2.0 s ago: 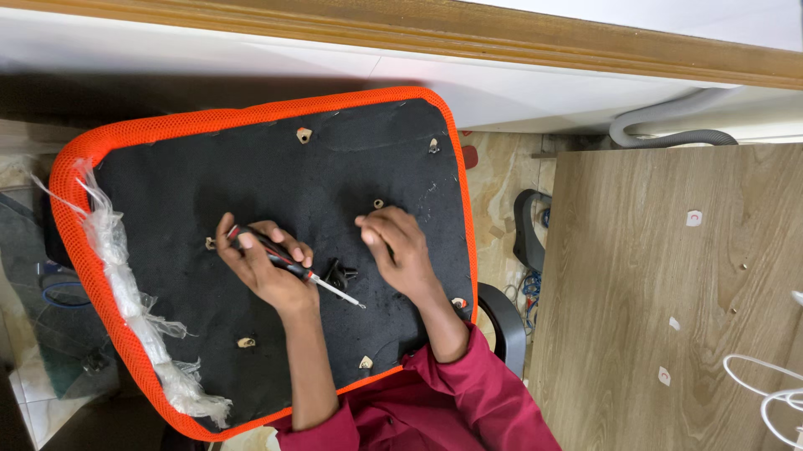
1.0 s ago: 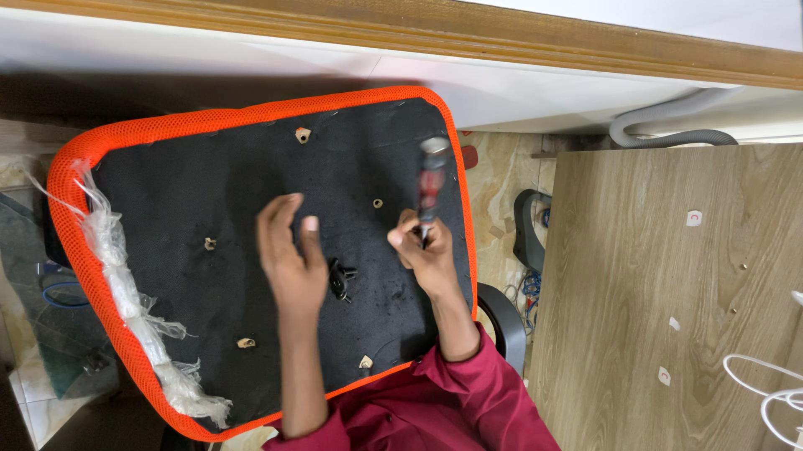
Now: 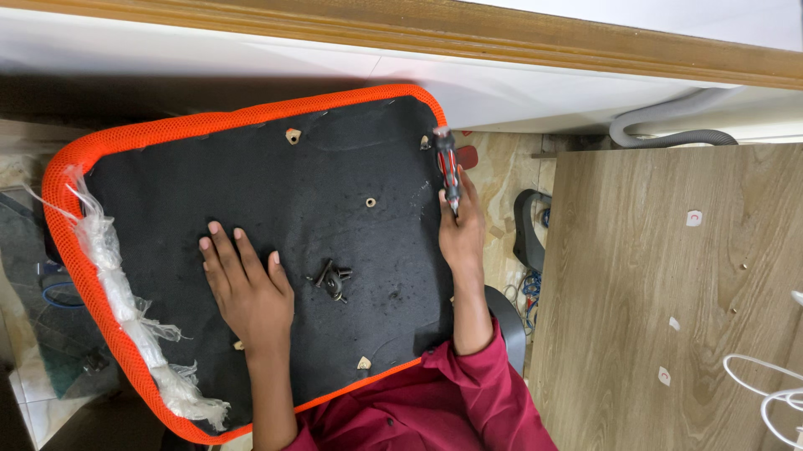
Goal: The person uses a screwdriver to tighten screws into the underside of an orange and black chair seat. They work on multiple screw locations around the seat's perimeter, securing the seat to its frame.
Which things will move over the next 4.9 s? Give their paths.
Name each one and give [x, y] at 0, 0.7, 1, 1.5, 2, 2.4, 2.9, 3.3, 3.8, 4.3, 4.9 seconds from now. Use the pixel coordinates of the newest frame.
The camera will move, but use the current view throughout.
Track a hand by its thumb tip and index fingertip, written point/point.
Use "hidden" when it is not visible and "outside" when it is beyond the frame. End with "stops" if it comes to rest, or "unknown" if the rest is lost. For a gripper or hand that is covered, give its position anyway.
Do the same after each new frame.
red and black screwdriver: [449, 175] [390, 146] [378, 168] [374, 182] [490, 217] [382, 196] [377, 190] [358, 210] [418, 217] [426, 181] [335, 267]
orange and black chair seat: [267, 257] [232, 267] [234, 282] [235, 290] [234, 297] [234, 303] [235, 300] [239, 328] [244, 330] [238, 326] [244, 320]
left hand: [272, 250]/[237, 231] [309, 282]/[275, 248] [338, 298]/[327, 264] [344, 304]/[327, 276] [346, 262]/[329, 238] [299, 279]/[287, 260] [212, 207]/[177, 190] [204, 262]/[170, 250] [240, 251]/[211, 234] [335, 252]/[322, 225] [358, 271]/[342, 254]
right hand: [443, 193]/[453, 166] [403, 171]/[398, 135] [405, 192]/[402, 146] [403, 202]/[400, 157] [441, 199]/[431, 180] [407, 219]/[404, 174] [407, 215]/[399, 165] [392, 227]/[378, 181] [381, 217]/[379, 207] [379, 187]/[380, 180] [331, 242]/[327, 209]

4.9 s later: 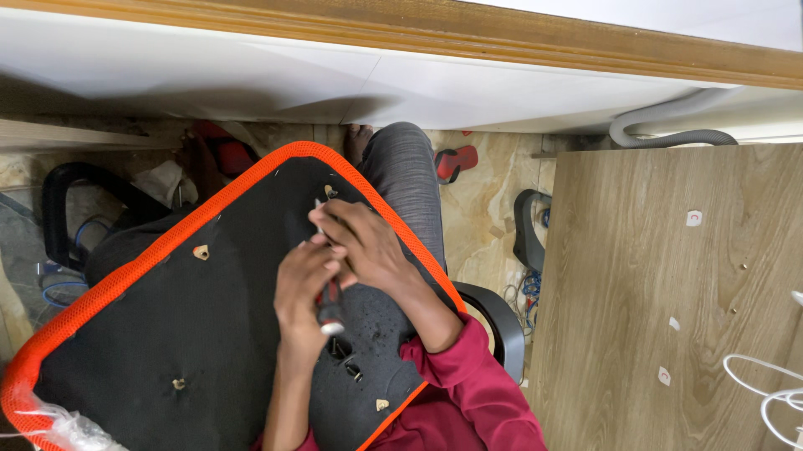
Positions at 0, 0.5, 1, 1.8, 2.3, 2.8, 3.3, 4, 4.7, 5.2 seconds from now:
red and black screwdriver: [329, 276] [335, 266] [390, 235] [373, 237] [363, 232] [372, 245] [371, 245] [368, 255] stops
left hand: [352, 279]/[335, 262] [347, 260]/[332, 234] [285, 258]/[270, 229] [289, 257]/[279, 236] [297, 288]/[292, 269] [302, 296]/[298, 280] [312, 300]/[306, 287] [318, 297]/[309, 284] stops
right hand: [325, 250]/[321, 217] [345, 315]/[339, 235] [393, 250]/[390, 220] [359, 253]/[400, 262] [343, 263]/[385, 263] [353, 280]/[399, 291] [361, 262]/[392, 279] [356, 282]/[390, 295] [358, 282]/[395, 296] [381, 288]/[383, 246]

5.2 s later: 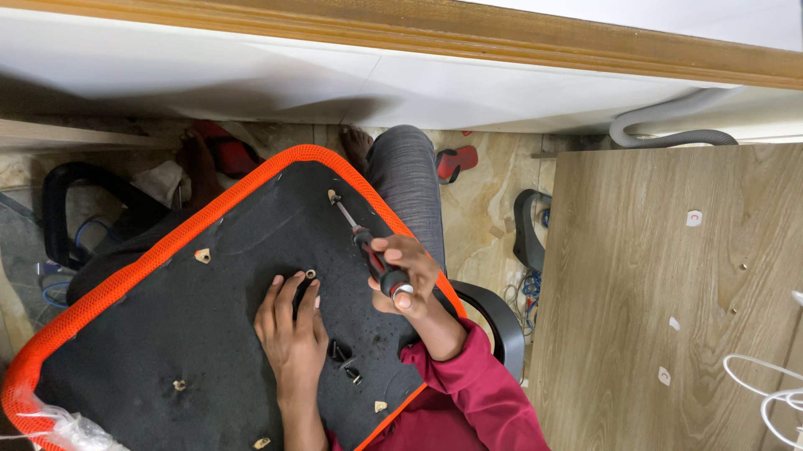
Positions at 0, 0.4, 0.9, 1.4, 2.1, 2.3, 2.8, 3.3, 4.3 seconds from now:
red and black screwdriver: [374, 254] [374, 242] [375, 247] [376, 247] [377, 241] [379, 241] [375, 247] [375, 247] [358, 237]
right hand: [381, 289]/[384, 247] [376, 268]/[406, 287] [386, 264]/[397, 227] [369, 265]/[407, 283] [368, 268]/[413, 281] [381, 255]/[415, 273] [363, 276]/[401, 293] [368, 267]/[400, 281] [341, 267]/[387, 276]

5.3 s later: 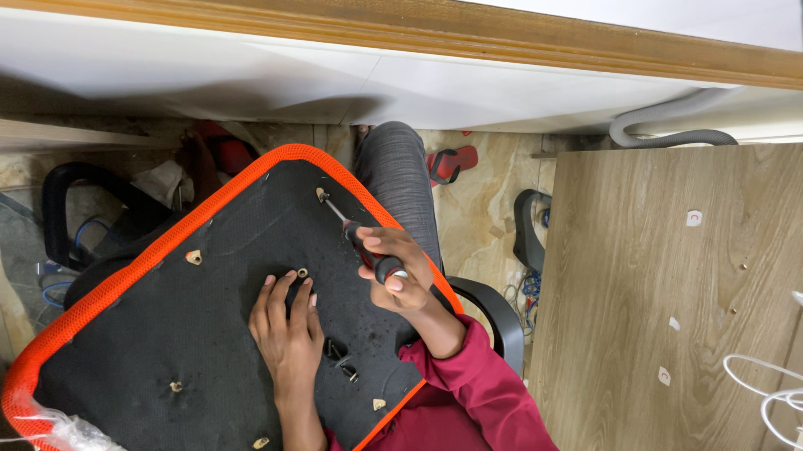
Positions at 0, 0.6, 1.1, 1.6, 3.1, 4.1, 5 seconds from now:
red and black screwdriver: [361, 243] [361, 243] [366, 237] [360, 243] [329, 245] [337, 250] [324, 246]
right hand: [357, 265]/[388, 276] [352, 263]/[386, 282] [373, 259]/[399, 265] [355, 262]/[380, 278] [277, 252]/[307, 241] [295, 245]/[337, 264] [296, 246]/[294, 237]

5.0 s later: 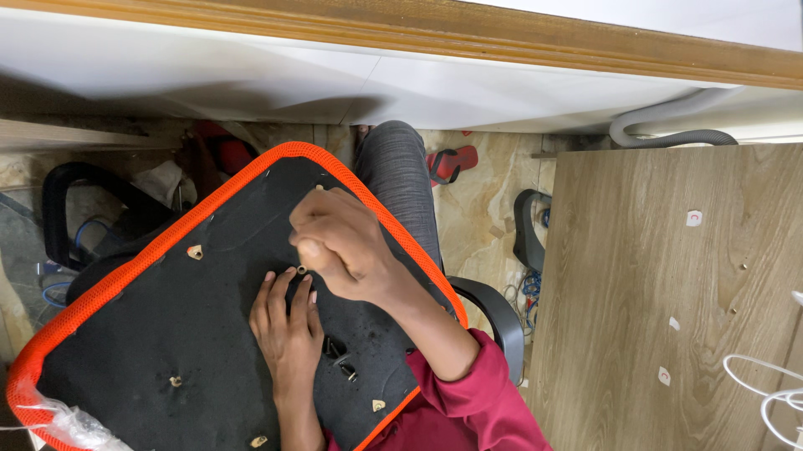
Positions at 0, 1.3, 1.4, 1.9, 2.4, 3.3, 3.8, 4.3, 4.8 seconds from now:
red and black screwdriver: [324, 244] [353, 241] [361, 236] [370, 177] [291, 215] [268, 199] [300, 206] [326, 206] [325, 232]
orange and black chair seat: [233, 332] [239, 332] [239, 325] [238, 316] [226, 317] [226, 333] [246, 332] [233, 342] [230, 347]
left hand: [313, 295]/[307, 279] [320, 299]/[315, 283] [321, 291]/[316, 275] [316, 272]/[311, 255] [309, 194]/[299, 194] [265, 190]/[251, 178] [322, 205]/[308, 197] [321, 218]/[316, 205] [322, 227]/[317, 208]
right hand: [296, 244]/[294, 235] [323, 276]/[337, 246] [329, 226]/[345, 233] [340, 158]/[350, 172] [245, 218]/[256, 208] [242, 218]/[229, 195] [264, 241]/[273, 207] [305, 215]/[326, 193] [329, 249]/[331, 224]

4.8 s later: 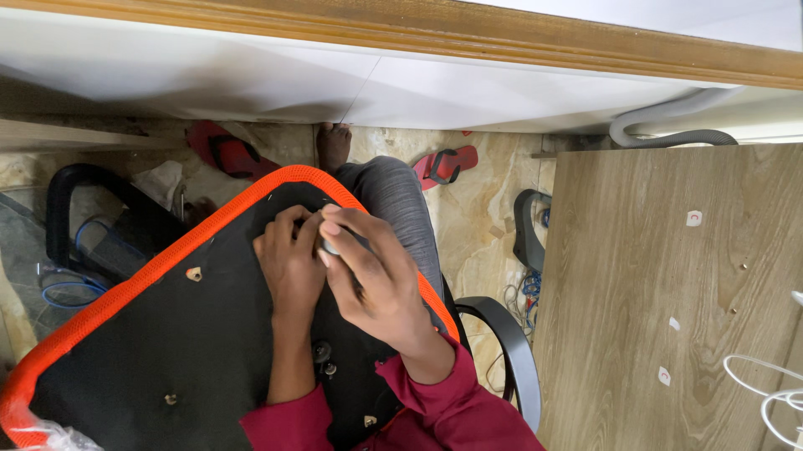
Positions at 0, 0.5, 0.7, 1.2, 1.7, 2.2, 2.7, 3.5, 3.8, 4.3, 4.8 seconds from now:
red and black screwdriver: [327, 238] [346, 231] [317, 235] [369, 223] [361, 223] [354, 232] [344, 242] [343, 243] [344, 246] [354, 247] [359, 241]
orange and black chair seat: [231, 351] [251, 356] [253, 358] [257, 346] [252, 345] [250, 347] stops
left hand: [323, 230]/[318, 212] [335, 233]/[333, 218] [331, 233]/[322, 217] [343, 220]/[340, 207] [335, 215]/[330, 202] [317, 224]/[316, 204] [318, 228]/[315, 209] stops
right hand: [330, 254]/[333, 230] [341, 252]/[350, 212] [302, 245]/[311, 207] [352, 245]/[387, 226] [352, 234]/[378, 224] [341, 244]/[371, 232] [336, 264]/[356, 257] [341, 256]/[353, 250] [337, 263]/[354, 251] [364, 254]/[375, 254] [359, 256]/[367, 244]

